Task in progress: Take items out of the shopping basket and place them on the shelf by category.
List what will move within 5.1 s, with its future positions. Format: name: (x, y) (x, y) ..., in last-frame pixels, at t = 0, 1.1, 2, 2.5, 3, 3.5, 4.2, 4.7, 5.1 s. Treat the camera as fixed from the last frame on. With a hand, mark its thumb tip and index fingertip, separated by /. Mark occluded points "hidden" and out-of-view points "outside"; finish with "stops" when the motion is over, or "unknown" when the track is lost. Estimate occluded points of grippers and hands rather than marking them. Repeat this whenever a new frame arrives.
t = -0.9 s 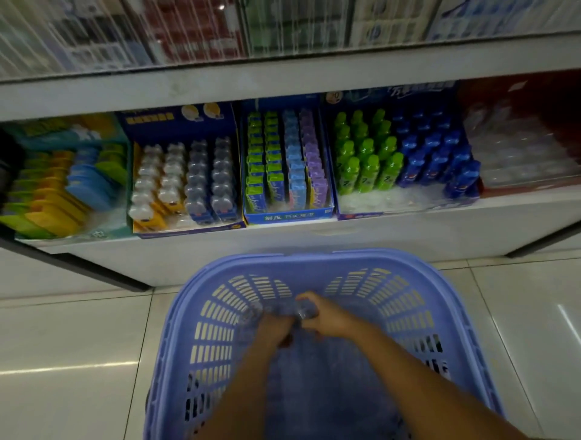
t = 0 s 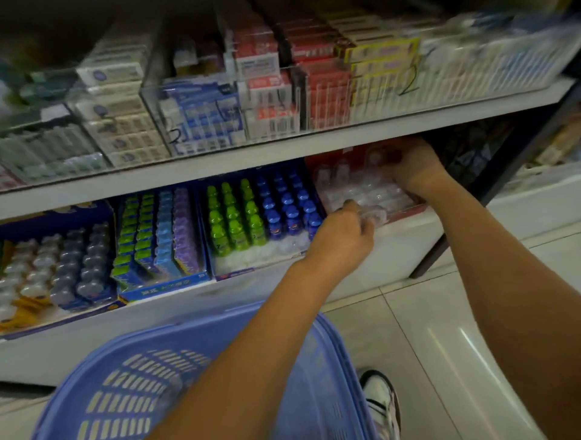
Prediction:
small clear glue bottle: (376, 159) (364, 169) stops
small clear glue bottle: (371, 216) (369, 227) (372, 186) (388, 159) (382, 164) stops
small clear glue bottle: hidden hidden hidden hidden hidden hidden (179, 402) (183, 373) (287, 233)
small clear glue bottle: hidden hidden hidden hidden hidden hidden (201, 394) (223, 376) (326, 223)
left hand: (367, 213)/(357, 213) (362, 220)/(351, 216) (352, 180)/(358, 172) (373, 239)/(366, 208) (373, 240)/(366, 206) (182, 383)/(184, 388) (183, 402)/(182, 402) (190, 369)/(187, 377) (289, 224)/(276, 219)
right hand: (376, 166)/(379, 156) (373, 166)/(360, 155) (371, 200)/(362, 189) (388, 155)/(390, 143) (389, 167)/(378, 144) (219, 384)/(216, 370) (205, 389)/(205, 379) (214, 399)/(216, 387) (321, 231)/(318, 209)

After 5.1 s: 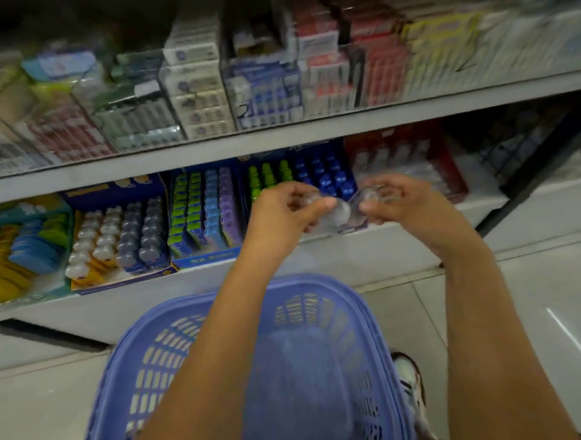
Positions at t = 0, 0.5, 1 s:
small clear glue bottle: (329, 210) (379, 160) hidden
small clear glue bottle: (366, 202) (414, 158) (412, 165)
left hand: (331, 201)/(318, 197) (380, 163)/(376, 149) (396, 149)/(394, 147)
right hand: (360, 209)/(359, 189) (417, 159)/(415, 143) (411, 168)/(411, 163)

